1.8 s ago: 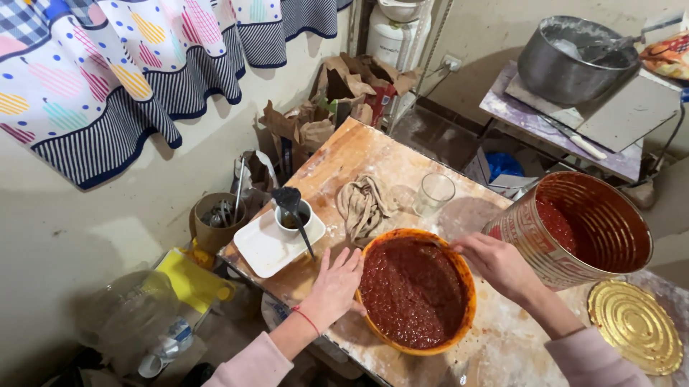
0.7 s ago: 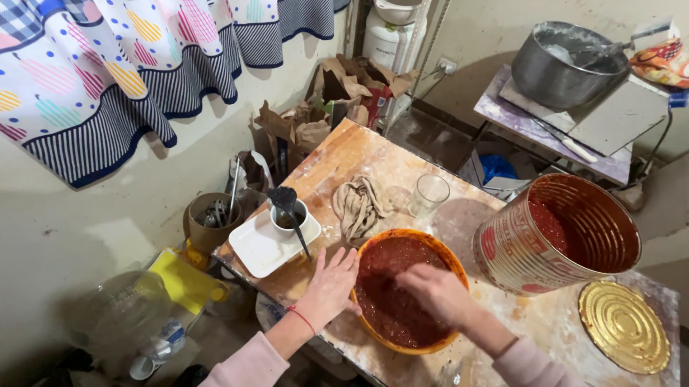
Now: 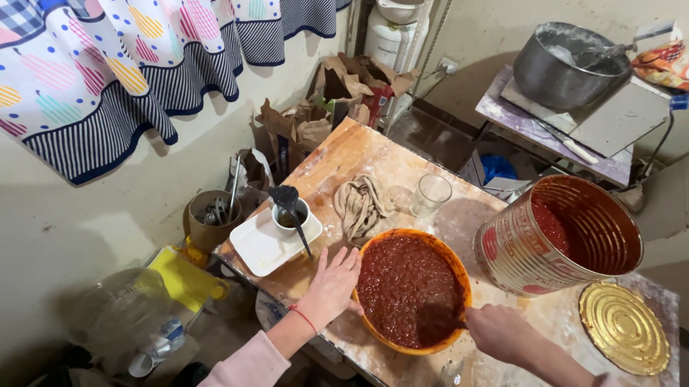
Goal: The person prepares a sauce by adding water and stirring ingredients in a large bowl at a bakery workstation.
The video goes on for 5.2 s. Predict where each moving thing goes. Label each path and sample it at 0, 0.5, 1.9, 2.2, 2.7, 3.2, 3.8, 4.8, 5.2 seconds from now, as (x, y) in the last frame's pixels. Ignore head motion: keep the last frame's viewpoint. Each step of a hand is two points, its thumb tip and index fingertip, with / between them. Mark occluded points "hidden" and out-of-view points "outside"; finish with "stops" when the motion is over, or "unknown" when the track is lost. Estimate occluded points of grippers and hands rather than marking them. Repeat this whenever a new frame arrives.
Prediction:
metal spoon: (452, 319) (423, 265) (416, 278) (415, 269) (410, 277) (409, 290) (412, 277) (409, 298) (410, 274)
right hand: (474, 324)/(475, 324) (448, 280)/(452, 277) (423, 280)/(423, 288) (419, 275)/(425, 287) (422, 276)/(426, 287) (421, 279)/(427, 292) (425, 279)/(428, 291) (423, 283)/(419, 288) (423, 277)/(425, 286)

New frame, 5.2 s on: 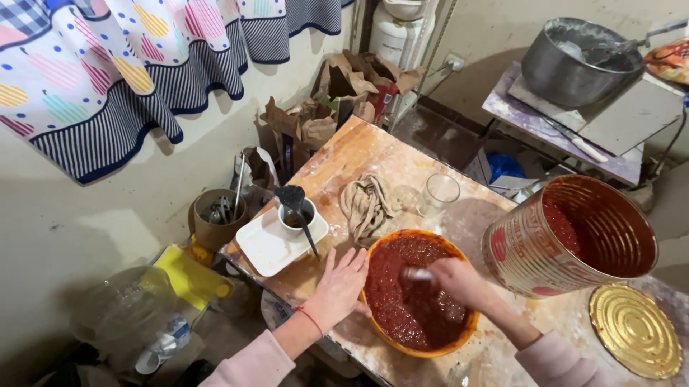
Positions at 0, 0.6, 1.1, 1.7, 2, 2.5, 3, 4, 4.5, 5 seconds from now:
metal spoon: (418, 274) (414, 243) (471, 303) (440, 266) (478, 314) (449, 248) (459, 309) (447, 315) (443, 275) (434, 271)
right hand: (431, 277)/(433, 286) (441, 247)/(438, 236) (495, 299)/(498, 305) (462, 262)/(460, 262) (504, 299)/(498, 300) (482, 262)/(475, 251) (478, 305)/(486, 316) (454, 301)/(462, 307) (444, 286)/(451, 291) (439, 282)/(442, 287)

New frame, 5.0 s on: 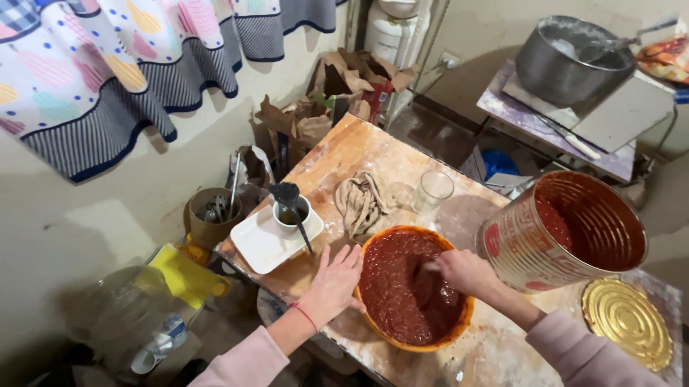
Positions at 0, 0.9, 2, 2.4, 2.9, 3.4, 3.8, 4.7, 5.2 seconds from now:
metal spoon: (428, 268) (421, 273) (415, 263) (408, 299) (416, 267) (417, 258) (424, 275) (444, 284) (462, 275)
right hand: (433, 279)/(436, 283) (422, 283)/(425, 284) (419, 278)/(419, 283) (415, 284)/(420, 288) (413, 276)/(421, 283) (419, 273)/(424, 277) (428, 279)/(425, 283) (446, 291)/(448, 297) (482, 276)/(485, 277)

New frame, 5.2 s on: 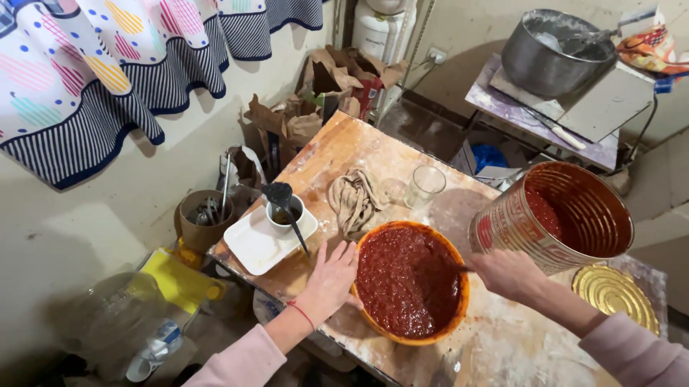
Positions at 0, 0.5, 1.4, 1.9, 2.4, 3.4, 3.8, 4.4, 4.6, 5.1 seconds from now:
metal spoon: (456, 269) (445, 255) (407, 287) (459, 292) (401, 330) (394, 287) (392, 294) (407, 318) (412, 289) (445, 268)
left hand: (358, 310)/(354, 249) (358, 311)/(355, 248) (358, 311)/(354, 247) (360, 313)/(354, 249) (359, 312)/(356, 249) (343, 310)/(342, 250) (337, 314)/(327, 270) (343, 320)/(339, 283) (347, 324)/(342, 286) (328, 325)/(321, 292)
right hand: (476, 269)/(479, 270) (467, 261)/(474, 262) (433, 291)/(438, 288) (485, 292)/(492, 295) (417, 342)/(416, 352) (440, 325)/(426, 299) (428, 330)/(423, 307) (449, 347)/(439, 329) (462, 331)/(448, 304) (487, 292)/(477, 282)

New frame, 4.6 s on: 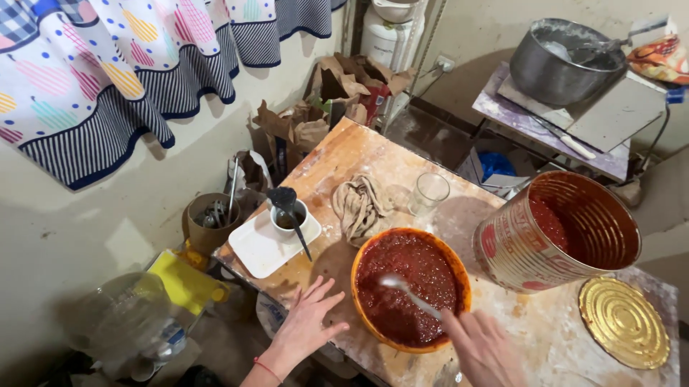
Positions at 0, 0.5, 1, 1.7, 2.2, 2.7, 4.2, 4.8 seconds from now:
metal spoon: (413, 297) (447, 276) (425, 288) (431, 263) (434, 263) (445, 293) (458, 275) (452, 282)
left hand: (347, 330)/(343, 291) (328, 330)/(323, 297) (313, 334)/(306, 303) (309, 333)/(302, 304) (311, 332)/(306, 303) (313, 334)/(307, 303) (361, 359)/(365, 317) (364, 363)/(366, 319)
right hand: (464, 341)/(450, 312) (489, 302)/(479, 291) (436, 281)/(443, 290) (453, 276)/(445, 266) (459, 267)/(455, 266) (455, 292)/(462, 293) (484, 285)/(482, 282) (466, 287)/(470, 296)

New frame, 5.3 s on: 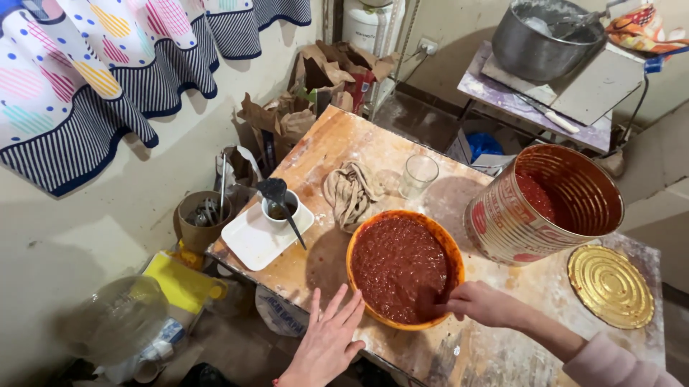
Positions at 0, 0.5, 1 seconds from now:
metal spoon: (439, 309) (446, 282) (406, 265)
right hand: (454, 302)/(460, 310) (457, 278)/(464, 279) (412, 263)/(417, 265)

